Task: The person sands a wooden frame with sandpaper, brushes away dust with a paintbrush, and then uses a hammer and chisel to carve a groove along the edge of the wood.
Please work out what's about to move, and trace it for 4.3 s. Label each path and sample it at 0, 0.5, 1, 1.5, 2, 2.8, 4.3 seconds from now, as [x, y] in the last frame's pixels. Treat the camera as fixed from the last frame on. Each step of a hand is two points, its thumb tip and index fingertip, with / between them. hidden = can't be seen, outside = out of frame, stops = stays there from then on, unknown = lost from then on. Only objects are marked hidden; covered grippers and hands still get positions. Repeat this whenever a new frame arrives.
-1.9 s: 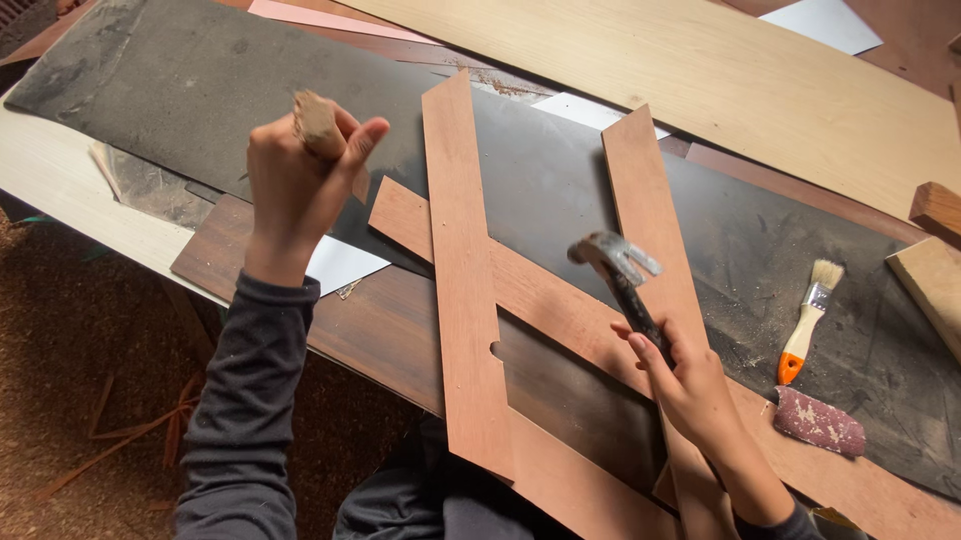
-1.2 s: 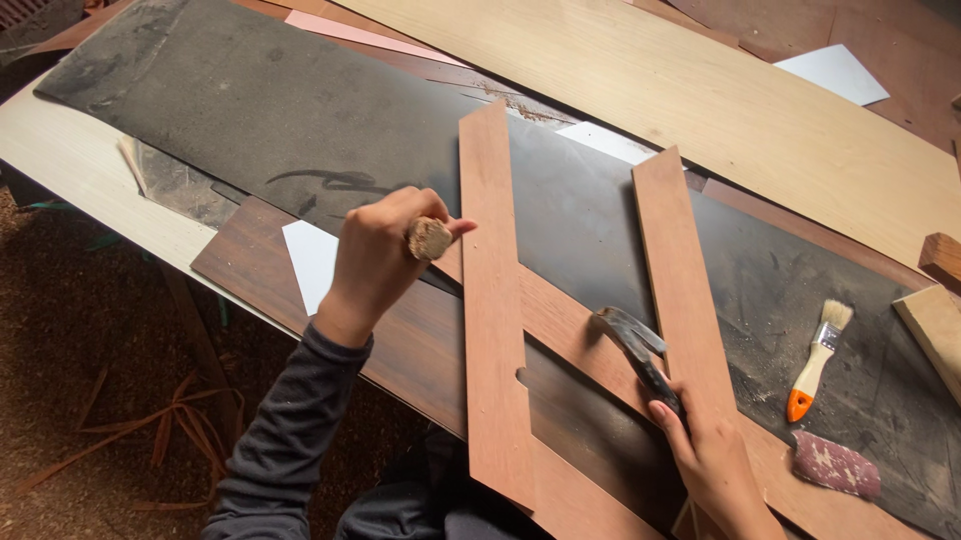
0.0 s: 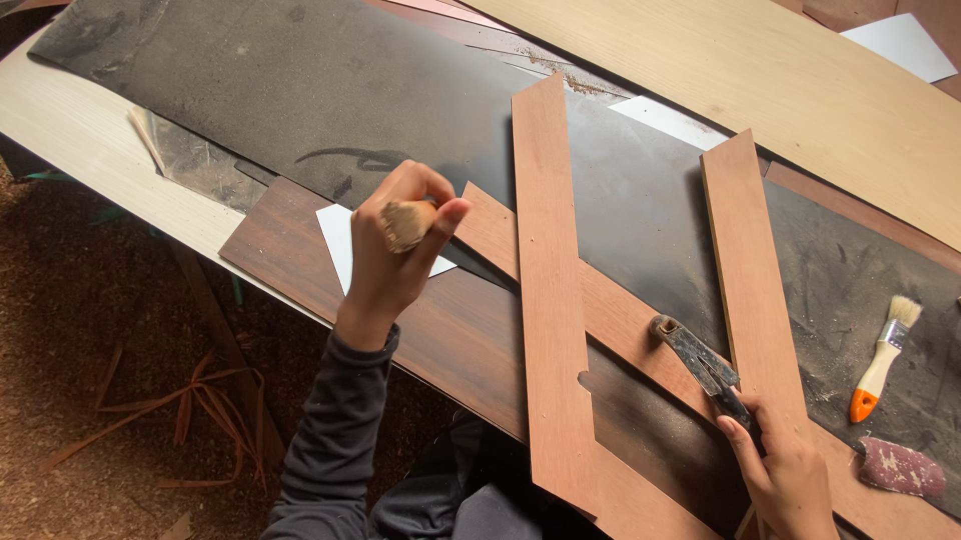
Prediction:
wood-handled chisel: [413, 222] [479, 330] [543, 355] [560, 357] [559, 358] [556, 339] [566, 338]
left hand: [466, 202]/[444, 215] [513, 324]/[490, 316] [599, 385]/[551, 355] [611, 391]/[580, 359] [611, 391]/[575, 368] [603, 352]/[583, 345] [610, 353]/[593, 350]

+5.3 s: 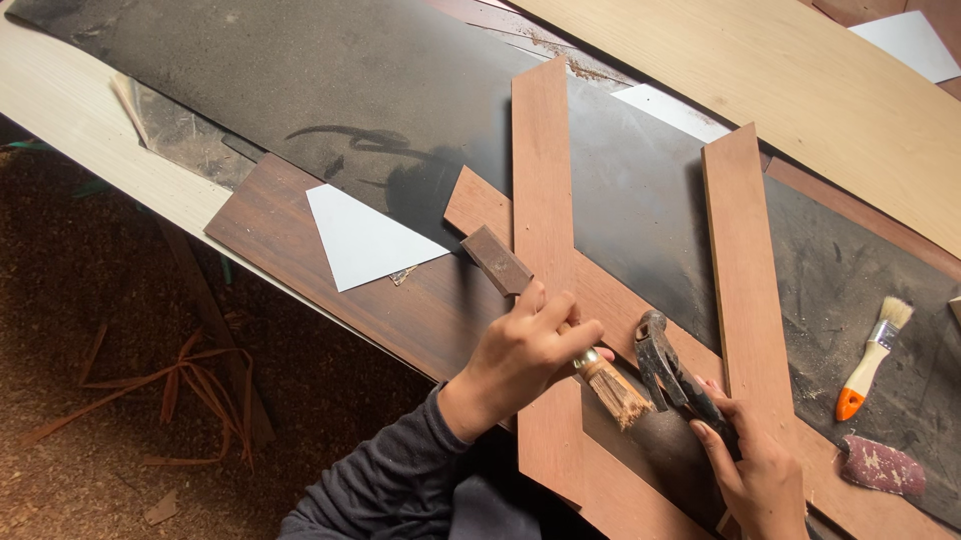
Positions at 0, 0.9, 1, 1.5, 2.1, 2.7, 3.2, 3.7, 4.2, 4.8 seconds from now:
wood-handled chisel: [559, 332] [551, 280] [549, 280] [546, 284] [547, 287] [547, 277] [552, 279] [445, 189] [393, 224] [471, 239]
black-handled claw hammer: [701, 405] [692, 425] [720, 421] [706, 418] [775, 457] [690, 437] [803, 505] [693, 413] [704, 412] [706, 414]
left hand: [611, 354]/[586, 334] [591, 300]/[566, 272] [587, 301]/[565, 273] [586, 304]/[566, 275] [587, 300]/[561, 276] [581, 298]/[563, 272] [588, 297]/[566, 271] [501, 202]/[478, 205] [438, 224]/[422, 219] [523, 246]/[488, 232]
right hand: [699, 424]/[713, 398] [691, 481]/[660, 449] [718, 489]/[687, 448] [689, 474]/[660, 453] [744, 514]/[721, 466] [668, 461]/[651, 445] [738, 534]/[691, 502] [687, 447]/[660, 444] [699, 441]/[669, 444] [703, 443]/[670, 448]

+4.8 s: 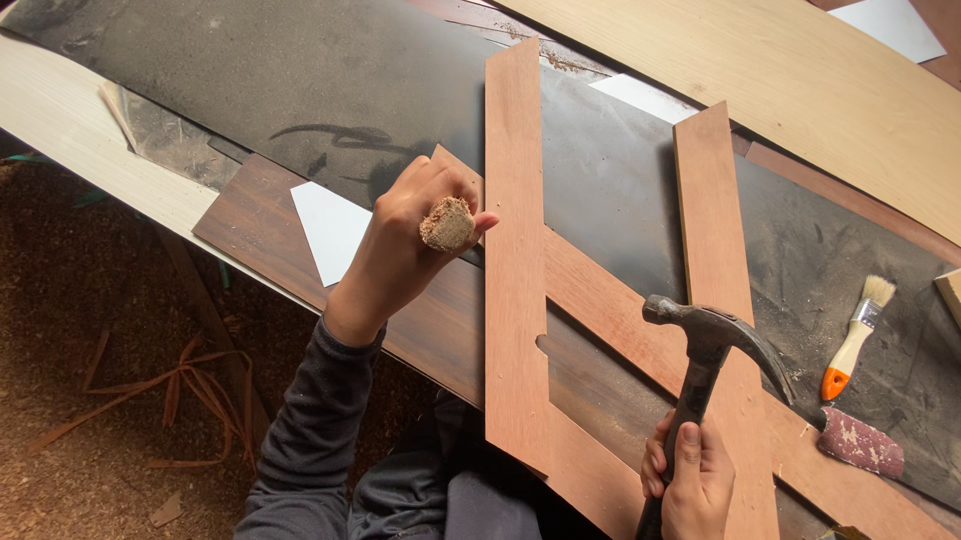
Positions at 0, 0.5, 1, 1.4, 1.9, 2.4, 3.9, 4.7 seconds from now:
wood-handled chisel: [449, 222] [480, 237] [506, 223] [509, 227] [505, 229] [507, 228] [351, 191] [344, 127]
black-handled claw hammer: [695, 393] [689, 380] [658, 349] [830, 492] [643, 361] [734, 409] [718, 370] [706, 379]
left hand: [500, 226]/[466, 215] [522, 237]/[501, 226] [557, 239]/[523, 219] [556, 248]/[528, 214] [555, 245]/[520, 221] [557, 243]/[522, 222] [378, 177]/[371, 181] [367, 98]/[361, 122]
right hand: [692, 421]/[660, 428] [686, 411]/[652, 410] [642, 395]/[627, 383] [726, 491]/[707, 434] [630, 400]/[617, 400] [714, 457]/[685, 405] [675, 390]/[732, 393] [665, 395]/[724, 385]

